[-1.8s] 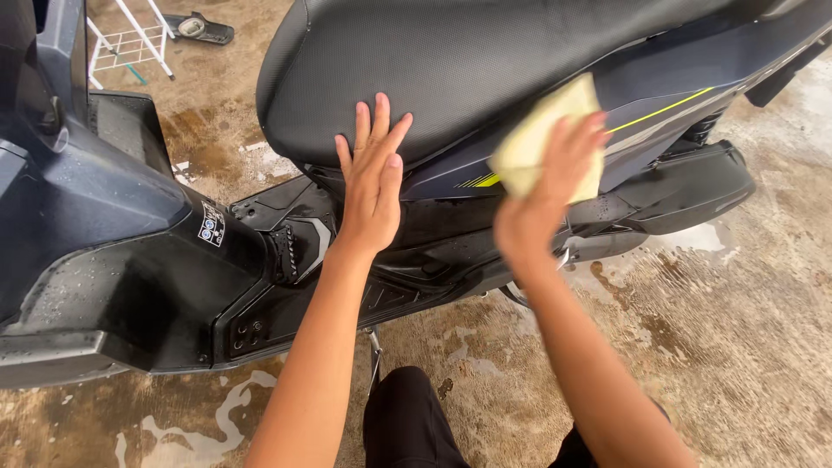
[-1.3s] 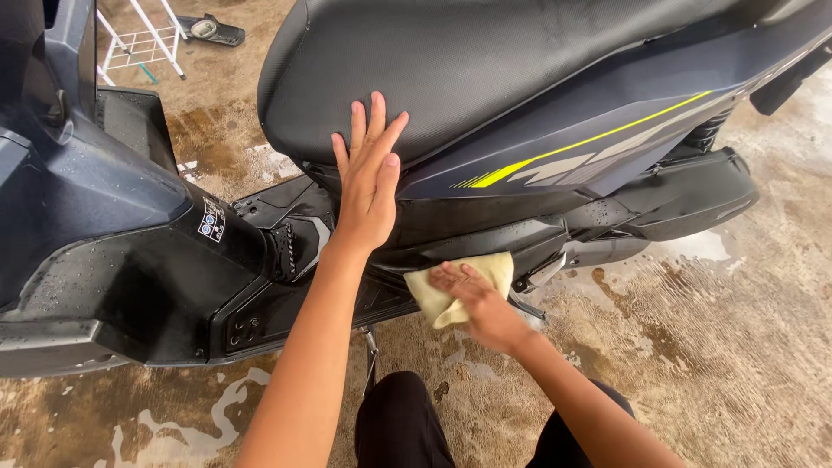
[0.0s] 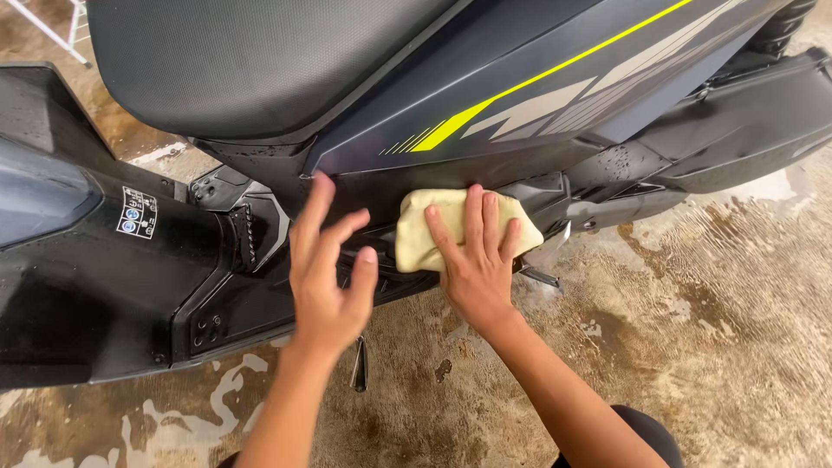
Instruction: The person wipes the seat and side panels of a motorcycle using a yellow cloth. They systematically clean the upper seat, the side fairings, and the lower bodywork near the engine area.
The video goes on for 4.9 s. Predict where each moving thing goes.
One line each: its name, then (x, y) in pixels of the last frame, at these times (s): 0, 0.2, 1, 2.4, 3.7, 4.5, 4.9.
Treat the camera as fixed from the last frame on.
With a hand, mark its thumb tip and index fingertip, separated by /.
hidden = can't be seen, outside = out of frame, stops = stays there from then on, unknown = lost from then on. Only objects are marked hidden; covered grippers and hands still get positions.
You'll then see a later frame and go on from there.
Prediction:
yellow cloth: (462, 230) (425, 270) (409, 308) (538, 244) (395, 272) (440, 217) (459, 219)
left hand: (370, 247)/(362, 215) (389, 269)/(379, 246) (355, 318)/(377, 306) (410, 312)/(414, 257) (363, 255)/(363, 237) (366, 259)/(366, 242) (350, 251)/(353, 238)
right hand: (451, 247)/(427, 201) (434, 298)/(406, 248) (462, 253)/(444, 265) (524, 246)/(545, 219) (404, 297)/(397, 245) (426, 241)/(435, 209) (445, 226)/(467, 184)

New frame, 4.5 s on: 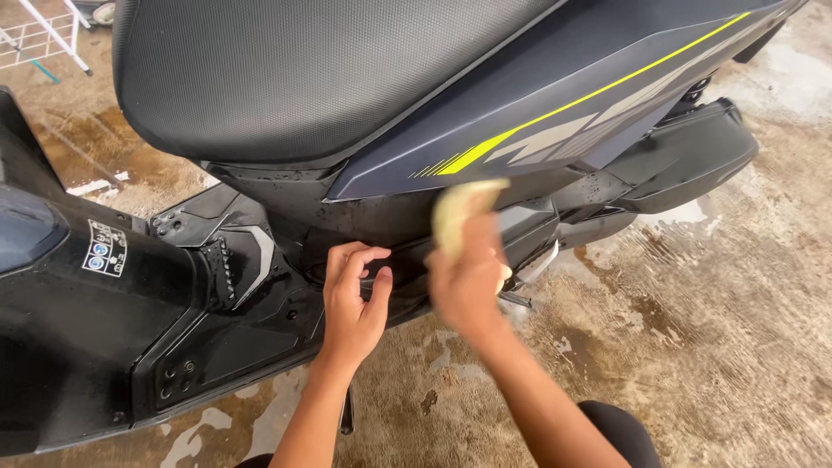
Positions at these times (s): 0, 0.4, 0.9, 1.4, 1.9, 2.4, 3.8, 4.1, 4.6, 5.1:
yellow cloth: (465, 221) (477, 224) (399, 230) (403, 267) (462, 250) (532, 252) (440, 267) (410, 295) (397, 285) (364, 287)
left hand: (387, 267)/(387, 250) (372, 259)/(374, 246) (333, 261)/(340, 248) (328, 308)/(335, 297) (364, 334)/(369, 321) (445, 280)/(447, 284) (343, 258)/(360, 270) (324, 252)/(343, 263) (313, 255)/(333, 265) (298, 256)/(323, 269)
right hand: (448, 246)/(465, 212) (463, 232)/(485, 190) (396, 261)/(391, 206) (400, 282)/(365, 241) (473, 291)/(468, 247) (524, 273)/(539, 224) (439, 296)/(438, 240) (407, 323)/(396, 262) (392, 312)/(411, 314) (359, 301)/(338, 263)

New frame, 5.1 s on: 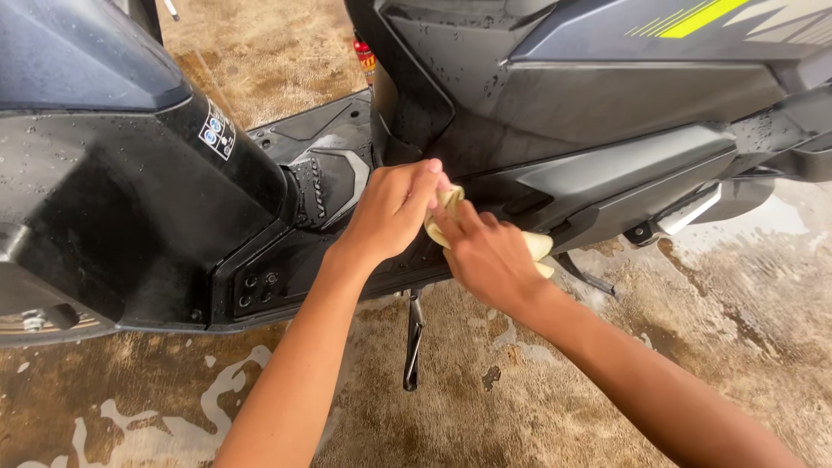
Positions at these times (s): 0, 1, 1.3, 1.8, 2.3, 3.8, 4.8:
yellow cloth: (468, 226) (525, 273) (518, 179) (486, 202) (467, 112) (446, 134) (440, 67)
left hand: (434, 164)/(444, 191) (437, 175)/(438, 195) (436, 176)/(439, 197) (424, 167)/(432, 184) (388, 114)/(373, 82) (409, 89)/(417, 98) (352, 51)/(395, 76)
right hand: (460, 241)/(445, 197) (502, 269)/(490, 245) (508, 217)/(512, 158) (478, 209)/(461, 157) (446, 165)/(466, 83) (453, 176)/(441, 98) (432, 108)/(461, 2)

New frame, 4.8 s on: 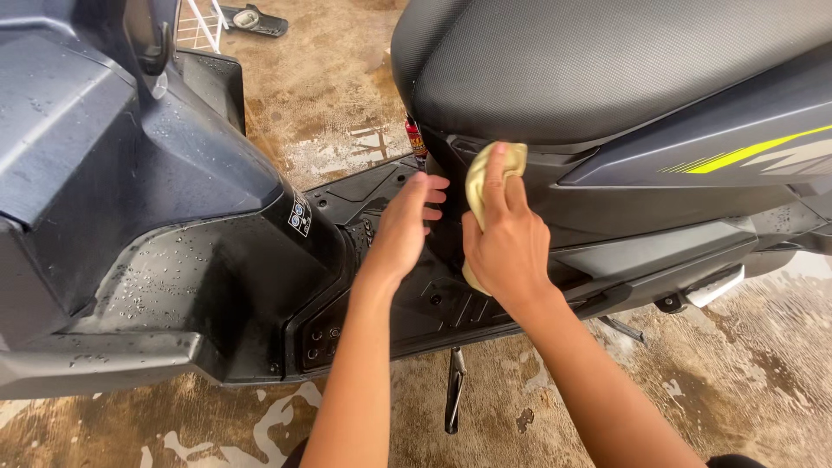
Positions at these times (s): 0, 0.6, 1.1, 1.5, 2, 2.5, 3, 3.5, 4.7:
yellow cloth: (491, 192) (469, 189) (479, 209) (529, 204) (510, 241) (484, 254) (486, 252) (499, 267) (493, 229)
left hand: (419, 175)/(446, 182) (396, 174)/(421, 172) (411, 182)/(434, 181) (429, 186)/(448, 181) (428, 186)/(448, 183) (430, 190)/(447, 182) (433, 195)/(451, 183) (477, 224)/(474, 203) (448, 267)/(447, 234)
right hand: (483, 220)/(511, 149) (462, 222)/(465, 156) (482, 239)/(470, 180) (518, 244)/(527, 188) (508, 263)/(490, 207) (475, 270)/(467, 225) (484, 281)/(471, 226) (495, 286)/(488, 239) (486, 259)/(489, 209)

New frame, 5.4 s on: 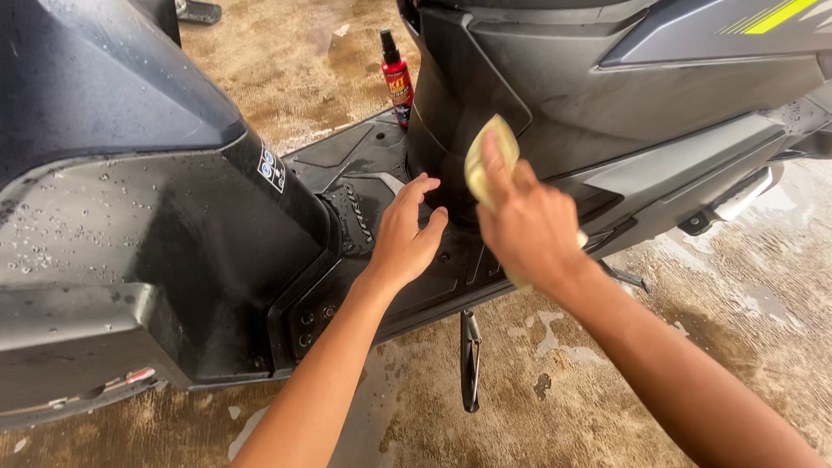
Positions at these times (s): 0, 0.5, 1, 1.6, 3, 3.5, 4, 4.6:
yellow cloth: (491, 161) (487, 159) (464, 196) (474, 192) (516, 198) (535, 204) (550, 217) (504, 227)
left hand: (441, 209)/(435, 180) (418, 192)/(421, 191) (412, 194)/(422, 198) (419, 194)/(432, 202) (461, 201)/(466, 213) (440, 193)/(452, 211) (449, 190)/(464, 210) (399, 176)/(421, 196)
right hand: (485, 212)/(497, 140) (477, 209)/(479, 149) (464, 222)/(453, 171) (473, 221)/(468, 179) (517, 237)/(515, 178) (538, 223)/(516, 184) (533, 224)/(581, 172) (496, 237)/(464, 201)

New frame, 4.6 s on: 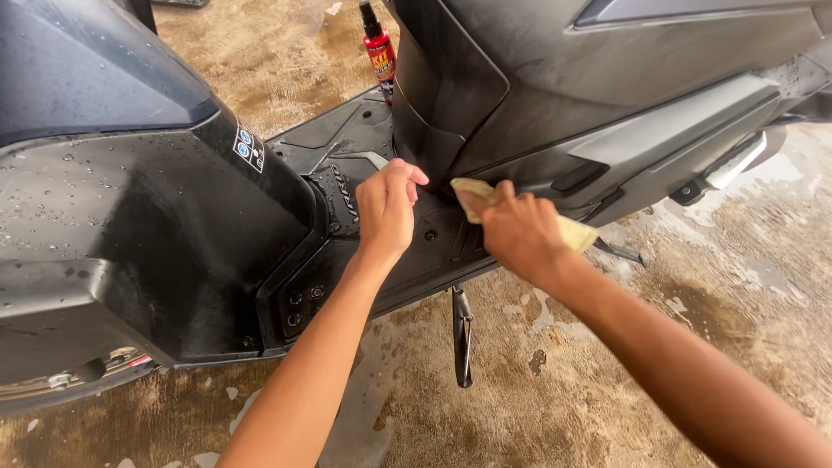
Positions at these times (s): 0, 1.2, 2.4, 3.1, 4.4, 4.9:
yellow cloth: (507, 212) (554, 165) (504, 143) (567, 130) (634, 142) (713, 141)
left hand: (399, 161)/(422, 181) (441, 181)/(460, 204) (452, 177)/(469, 201) (477, 162)/(489, 175) (525, 116)/(522, 71) (548, 115)/(525, 70)
right hand: (500, 222)/(467, 185) (562, 194)/(554, 135) (498, 184)/(498, 120) (540, 168)/(569, 87) (635, 147)/(661, 75) (717, 132)/(780, 74)

